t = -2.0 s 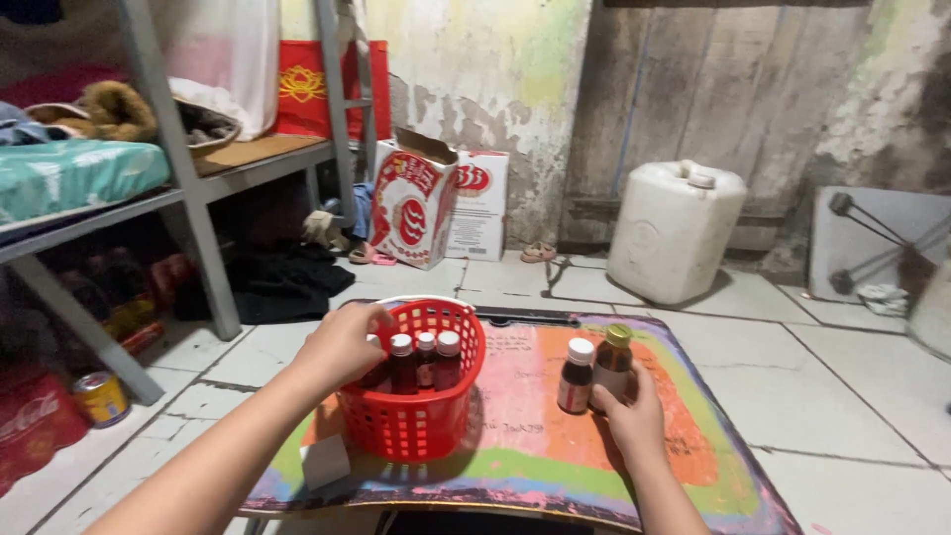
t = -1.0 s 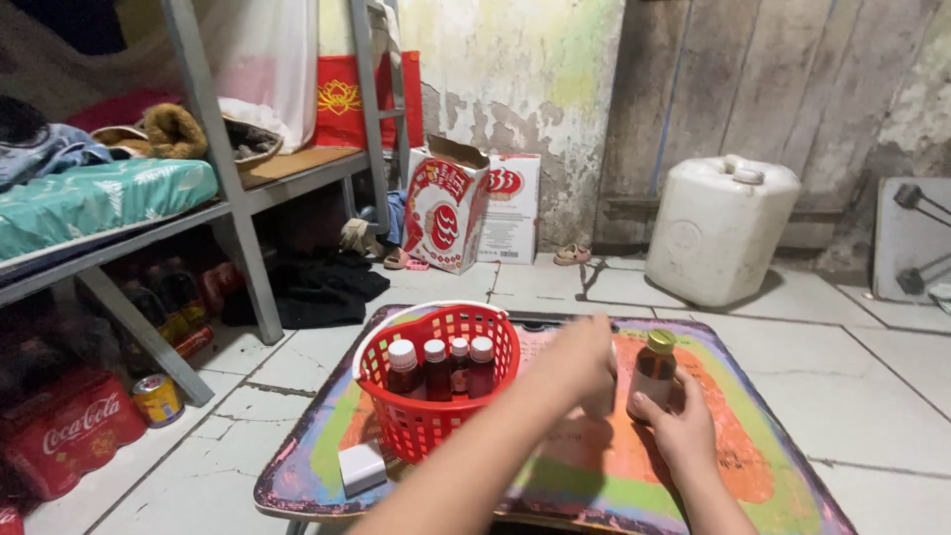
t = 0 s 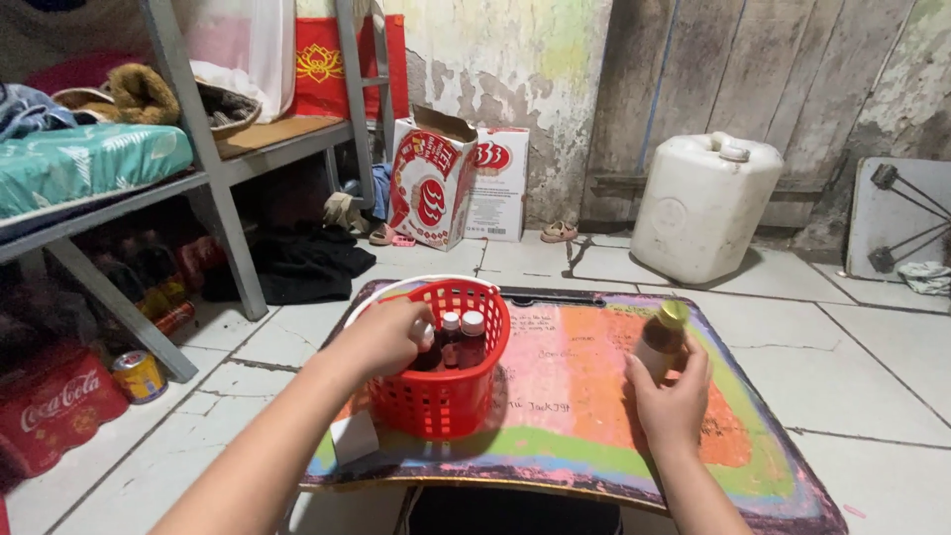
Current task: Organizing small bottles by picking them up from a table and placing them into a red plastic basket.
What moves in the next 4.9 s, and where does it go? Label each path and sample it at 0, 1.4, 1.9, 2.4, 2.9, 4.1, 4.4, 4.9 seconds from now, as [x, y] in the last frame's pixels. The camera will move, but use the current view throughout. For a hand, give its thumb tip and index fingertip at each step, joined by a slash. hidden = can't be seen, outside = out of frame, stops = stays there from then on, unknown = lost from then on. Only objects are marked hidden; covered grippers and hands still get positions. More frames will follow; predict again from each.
brown bottle with gold cap and yellow label: [658, 345] [463, 333] [660, 347] [650, 357] stops
dark bottle with white cap and white label: [423, 351] [424, 361] [427, 357] [442, 310] [607, 366] [614, 360] stops
large amber bottle with white cap: [396, 350] [396, 350] [396, 350] [396, 350] [396, 350] [398, 353] [472, 361] [592, 372]
left hand: [410, 344]/[426, 330] [423, 355]/[432, 333] [429, 350]/[433, 329] [427, 285]/[447, 264] [601, 357]/[606, 330] [394, 331]/[402, 330] [492, 234]/[521, 195] [593, 341]/[596, 328]
right hand: [630, 361]/[679, 334] [466, 335]/[494, 302] [649, 322]/[672, 311] [636, 360]/[668, 332] [648, 380]/[651, 345] [648, 373]/[660, 340] stops

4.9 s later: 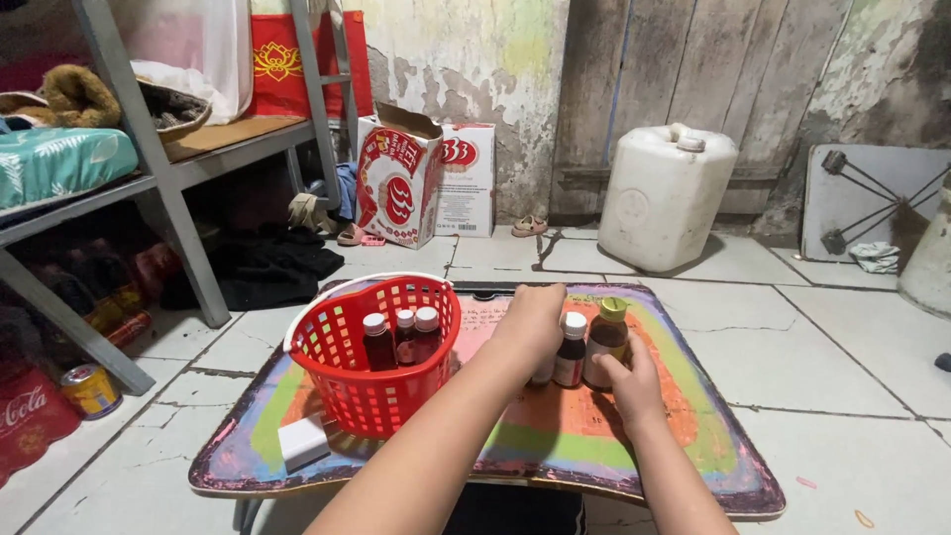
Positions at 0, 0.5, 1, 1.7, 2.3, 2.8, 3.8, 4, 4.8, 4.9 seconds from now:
large amber bottle with white cap: [541, 364] [529, 374] [526, 346] stops
slim dark bottle with white cap: [377, 343] [377, 343] [383, 354] [379, 356] [376, 358] [378, 356] hidden hidden [558, 379] [558, 379]
short brown bottle with white cap and pinkish label: [426, 336] [426, 336] [426, 336] [446, 316] [469, 291] [582, 371] [590, 369] stops
left hand: [545, 333]/[548, 320] [547, 337]/[559, 303] [397, 352]/[397, 325] [384, 346]/[393, 320] [386, 352]/[383, 312] [383, 349]/[379, 322] [567, 372]/[580, 351] [571, 379]/[568, 332] [590, 359]/[505, 319] [591, 334]/[495, 274]
right hand: [602, 359]/[608, 330] [589, 356]/[604, 330] [593, 346]/[613, 325] [400, 345]/[408, 314] [477, 270]/[507, 288] [574, 367]/[591, 349] [642, 356]/[624, 356] [641, 355]/[622, 356] [631, 350]/[605, 363] [632, 347]/[620, 350]

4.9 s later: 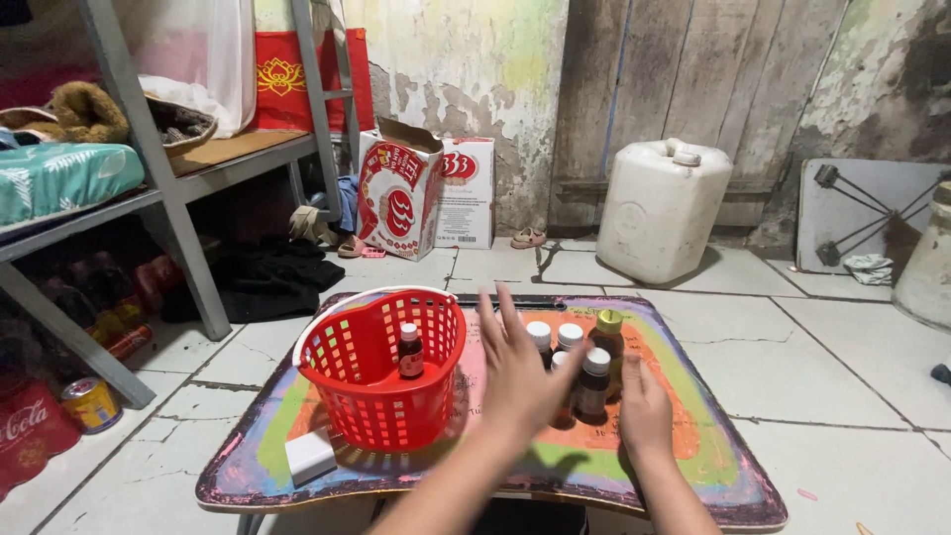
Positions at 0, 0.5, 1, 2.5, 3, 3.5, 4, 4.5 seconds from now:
slim dark bottle with white cap: [562, 389] [562, 389] [562, 389] hidden [434, 288] [386, 366] [385, 376] [386, 374]
small dark bottle with white cap and red label: [410, 351] [413, 364] [409, 363] [584, 414] [581, 414] [578, 413] [429, 307] [409, 369]
left hand: [591, 344]/[497, 287] [406, 374]/[422, 348] [407, 370]/[412, 345] [567, 407]/[577, 355] [433, 275]/[424, 254] [388, 349]/[390, 346] stops
right hand: [632, 357]/[620, 360] [646, 359]/[626, 356] [646, 358]/[623, 357] [584, 393]/[590, 387] [579, 393]/[588, 388] [570, 396]/[581, 386] [413, 285]/[433, 280] [397, 350]/[409, 345]

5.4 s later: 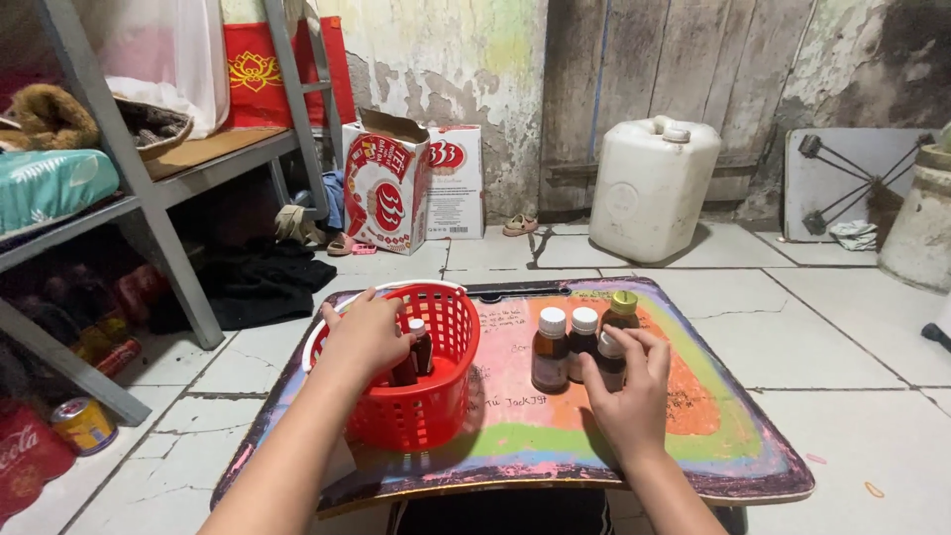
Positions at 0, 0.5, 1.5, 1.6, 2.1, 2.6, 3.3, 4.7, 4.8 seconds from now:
brown bottle with gold cap and yellow label: [620, 320] [620, 320] [620, 320] [620, 320] [620, 320] [620, 320] [620, 320] [654, 327] [657, 328]
large amber bottle with white cap: [550, 351] [550, 351] [378, 363] [371, 366] hidden hidden hidden [361, 359] [361, 359]
short brown bottle with white cap and pinkish label: [609, 361] [614, 359] [613, 363] [612, 362] [599, 367] hidden hidden [439, 348] [439, 348]
left hand: [419, 335]/[400, 319] [569, 332]/[568, 280] [386, 350]/[382, 339] [379, 350]/[381, 349] [366, 346]/[370, 339] [364, 338]/[372, 327] [364, 334]/[372, 319] [588, 346]/[590, 327] [561, 324]/[572, 302]
right hand: [584, 360]/[606, 330] [597, 364]/[621, 323] [599, 365]/[621, 333] [599, 365]/[619, 333] [586, 369]/[597, 329] [420, 372]/[415, 332] [423, 338]/[423, 312] [622, 341]/[643, 339] [626, 344]/[648, 342]

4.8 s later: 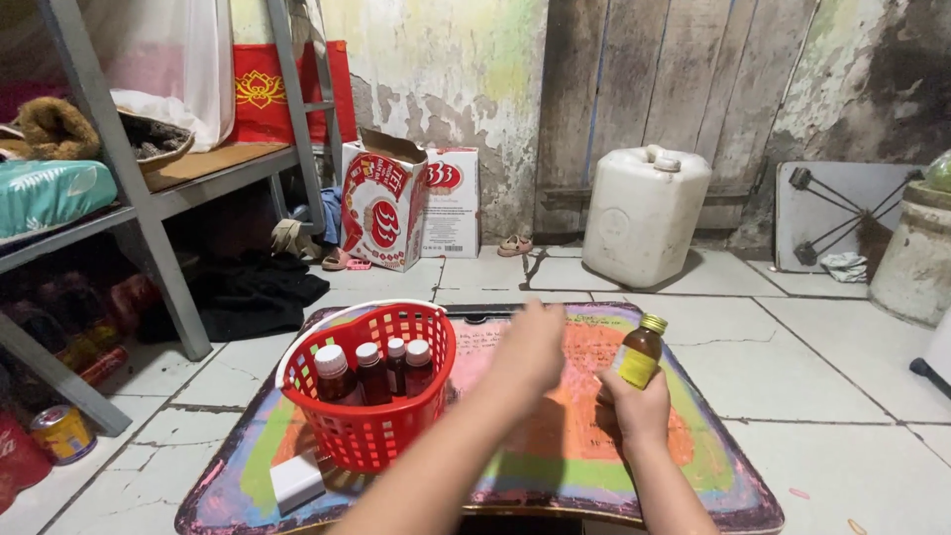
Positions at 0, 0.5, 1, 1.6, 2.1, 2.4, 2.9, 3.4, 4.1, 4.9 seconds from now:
brown bottle with gold cap and yellow label: [637, 357] [618, 368] [608, 369] [383, 355] [395, 362] [401, 366] [583, 343] [599, 362] [601, 363] [594, 369]
dark bottle with white cap and white label: hidden [367, 371] [370, 380] [373, 383] [374, 385] [374, 388] [376, 390] [369, 385] [556, 372] [556, 370]
left hand: [540, 350]/[552, 327] [365, 362]/[382, 338] [360, 374]/[389, 360] [380, 385]/[384, 356] [376, 386]/[382, 358] [381, 387]/[383, 361] [389, 386]/[385, 359] [376, 394]/[380, 368] [562, 347]/[565, 341] [335, 368]/[324, 350]
right hand: [606, 372]/[629, 370] [607, 355]/[609, 364] [624, 349]/[611, 354] [374, 368]/[394, 311] [412, 401]/[406, 352] [409, 387]/[402, 319] [573, 330]/[626, 295] [594, 360]/[622, 331] [609, 384]/[601, 345] [593, 391]/[596, 353]

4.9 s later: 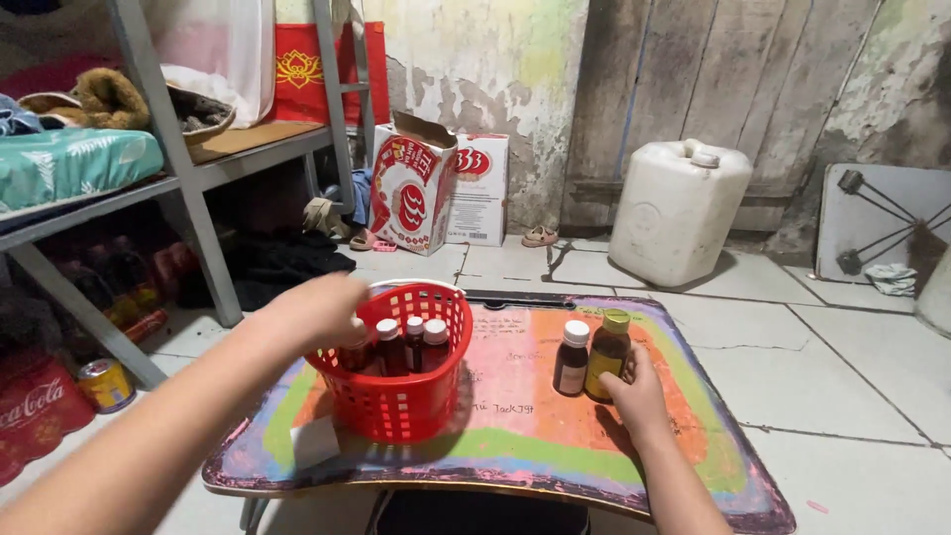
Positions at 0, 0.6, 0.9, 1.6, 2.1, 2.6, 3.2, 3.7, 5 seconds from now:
brown bottle with gold cap and yellow label: [608, 355] [606, 352] [606, 351] [611, 356] [573, 339] stops
large amber bottle with white cap: [355, 349] [397, 275] [534, 327] [531, 344] stops
slim dark bottle with white cap: [391, 348] [391, 348] [391, 348] [394, 354] [396, 358] [393, 363] [392, 359] [397, 350] [552, 392]
short brown bottle with white cap and pinkish label: [435, 348] [435, 348] [435, 348] [435, 348] [435, 348] [450, 324] [471, 289] [589, 379] [588, 381]
left hand: [358, 337]/[349, 320] [388, 289]/[392, 280] [523, 337]/[528, 313] [480, 297]/[463, 258] [391, 349]/[406, 329] [385, 346]/[395, 334] [389, 339]/[395, 329] [396, 339]/[394, 322] [528, 387]/[558, 339]
right hand: [605, 380]/[612, 344] [604, 381]/[609, 344] [607, 380]/[611, 348] [622, 360]/[617, 342] [642, 330]/[661, 312] [432, 358]/[432, 343] [485, 277]/[501, 239] [588, 380]/[591, 346] [580, 392]/[599, 354]

